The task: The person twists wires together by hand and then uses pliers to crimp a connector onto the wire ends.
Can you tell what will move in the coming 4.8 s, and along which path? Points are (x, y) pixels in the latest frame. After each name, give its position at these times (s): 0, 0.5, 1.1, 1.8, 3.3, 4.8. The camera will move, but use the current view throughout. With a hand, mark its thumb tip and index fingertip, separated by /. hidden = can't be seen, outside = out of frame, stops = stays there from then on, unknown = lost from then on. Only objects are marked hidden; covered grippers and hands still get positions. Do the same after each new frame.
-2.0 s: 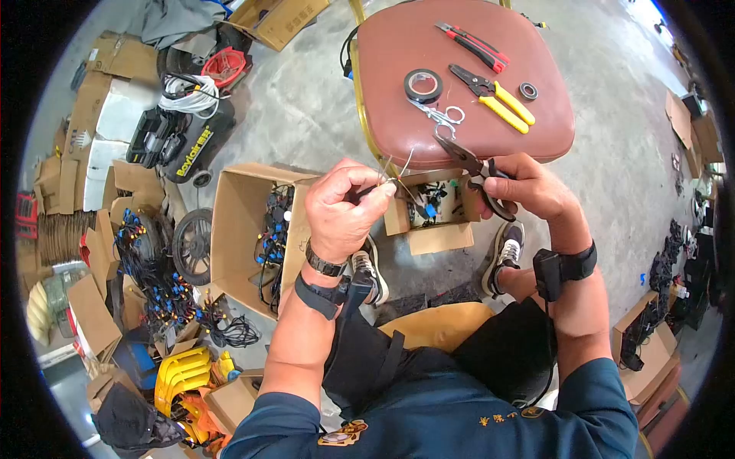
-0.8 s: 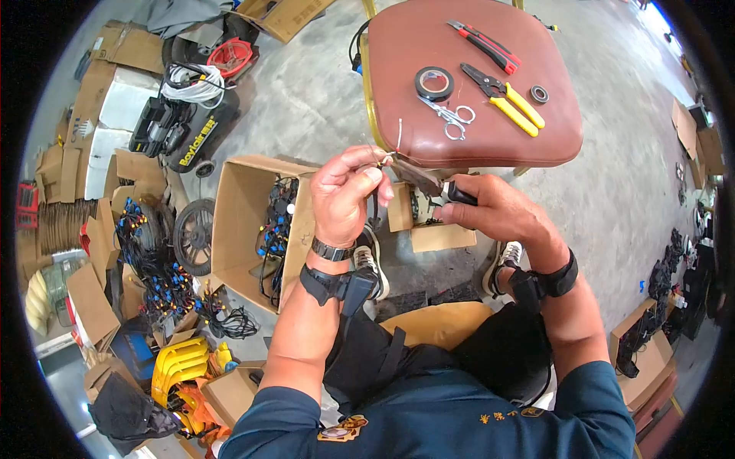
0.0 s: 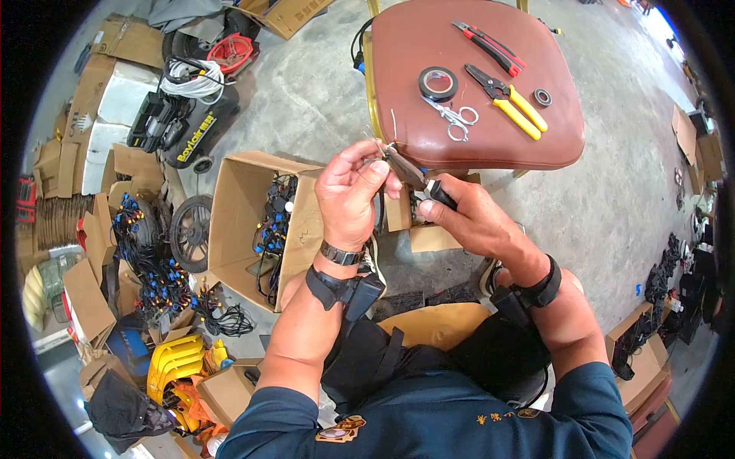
black-handled needle-nose pliers: (425, 186) (440, 188) (455, 207) (448, 242) (440, 165) (441, 153)
black cable with twisted wire ends and blue connector: (384, 155) (393, 161) (414, 190) (407, 229) (400, 190) (399, 173)
left hand: (380, 165)/(380, 144) (392, 170)/(392, 153) (405, 200)/(414, 187) (403, 238)/(418, 233) (375, 190)/(365, 151) (384, 173)/(381, 168)
right hand: (424, 207)/(435, 204) (446, 211)/(463, 204) (463, 227)/(475, 221) (458, 256)/(469, 249) (428, 194)/(426, 183) (423, 191)/(424, 174)

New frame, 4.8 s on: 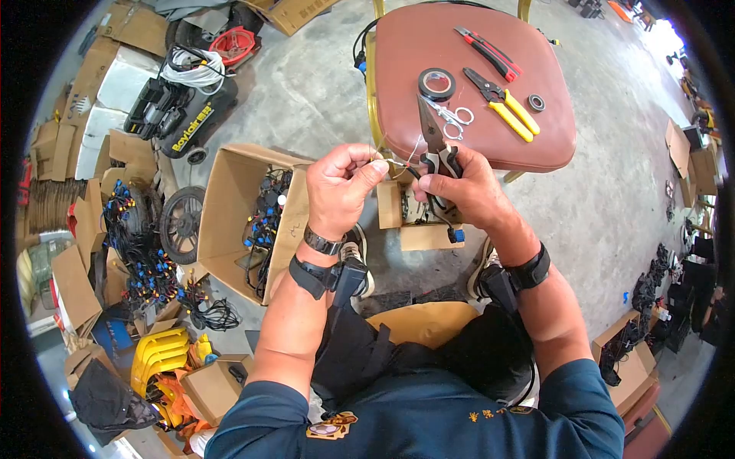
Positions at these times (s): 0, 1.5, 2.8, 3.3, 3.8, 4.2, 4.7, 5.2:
black-handled needle-nose pliers: (438, 147) (453, 137) (436, 184) (431, 174) (426, 174) (422, 171) (418, 169) (417, 168)
black cable with twisted wire ends and blue connector: (396, 164) (416, 194) (392, 168) (394, 160) (392, 158) (393, 158) (387, 157) (385, 156)
left hand: (382, 164)/(380, 158) (390, 174)/(435, 174) (390, 184)/(384, 142) (389, 174)/(388, 136) (386, 172)/(385, 134) (386, 172)/(387, 134) (377, 171)/(384, 132) (372, 171)/(384, 129)
right hand: (419, 182)/(421, 167) (449, 167)/(441, 155) (445, 207)/(440, 189) (437, 196)/(432, 177) (427, 193)/(423, 173) (424, 190)/(423, 168) (418, 189)/(418, 166) (412, 185)/(413, 159)

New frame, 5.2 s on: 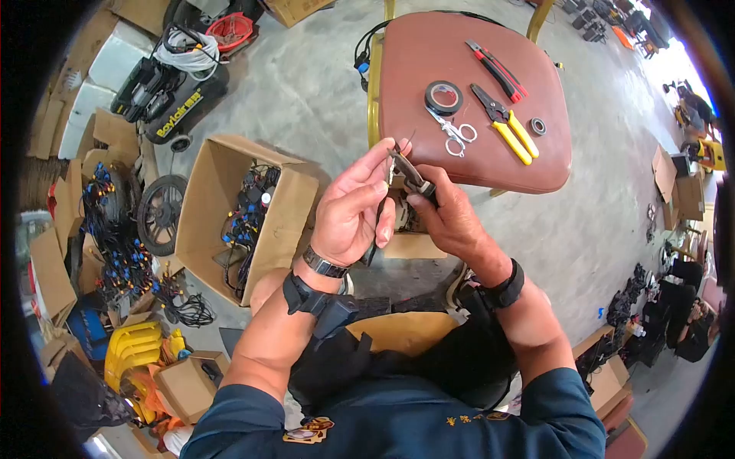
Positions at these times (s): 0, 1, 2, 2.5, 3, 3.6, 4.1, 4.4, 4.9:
black-handled needle-nose pliers: (418, 182) (409, 196) (448, 200) (452, 206) (456, 205) (449, 204) (436, 198) (423, 196) (414, 192)
black cable with twisted wire ends and blue connector: (392, 170) (381, 163) (410, 196) (415, 208) (416, 206) (413, 201) (404, 186) (399, 178) (393, 175)
left hand: (378, 185)/(392, 141) (370, 175)/(380, 135) (402, 212)/(411, 175) (409, 221)/(419, 186) (411, 219)/(420, 186) (404, 215)/(415, 181) (397, 198)/(400, 160) (392, 189)/(396, 153) (383, 187)/(393, 149)
right hand: (411, 200)/(415, 173) (415, 217)/(418, 197) (462, 218)/(468, 206) (468, 223)/(474, 214) (469, 222)/(475, 210) (460, 221)/(468, 209) (441, 218)/(452, 206) (423, 216)/(422, 200) (408, 211)/(411, 192)

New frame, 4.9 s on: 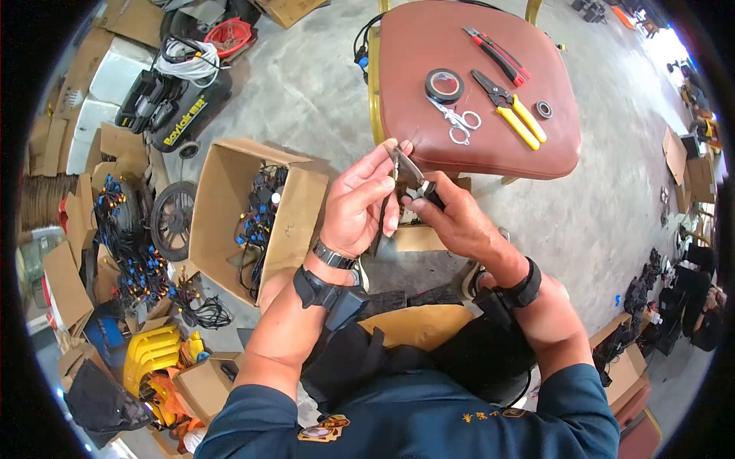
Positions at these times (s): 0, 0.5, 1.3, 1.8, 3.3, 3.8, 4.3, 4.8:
black-handled needle-nose pliers: (419, 184) (414, 187) (414, 184) (415, 188) (419, 189) (424, 191) (428, 191) (450, 188)
black cable with twisted wire ends and blue connector: (395, 168) (389, 168) (386, 168) (385, 170) (386, 172) (390, 175) (392, 176) (377, 160)
left hand: (385, 180)/(394, 141) (378, 174)/(391, 138) (374, 175)/(387, 139) (373, 177)/(388, 140) (376, 178)/(390, 142) (378, 181)/(394, 145) (381, 180)/(396, 147) (366, 165)/(377, 148)
right hand: (414, 203)/(416, 183) (413, 206)/(413, 187) (415, 204)/(418, 181) (418, 208)/(420, 190) (423, 212)/(427, 192) (431, 211)/(435, 194) (434, 212)/(441, 197) (458, 210)/(465, 200)

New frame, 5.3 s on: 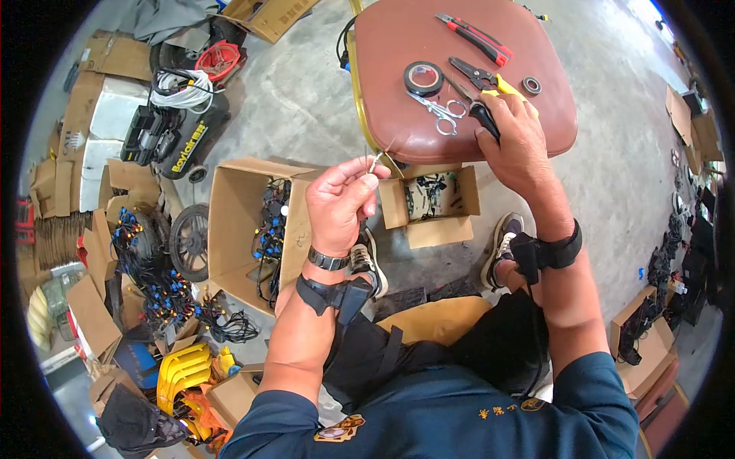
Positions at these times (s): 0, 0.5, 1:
black cable with twisted wire ends and blue connector: (374, 163) (397, 181) (395, 179)
left hand: (366, 176)/(373, 160) (378, 189)/(388, 176) (375, 192)/(381, 178)
right hand: (488, 129)/(488, 97) (414, 188)/(403, 164) (417, 182)/(411, 181)

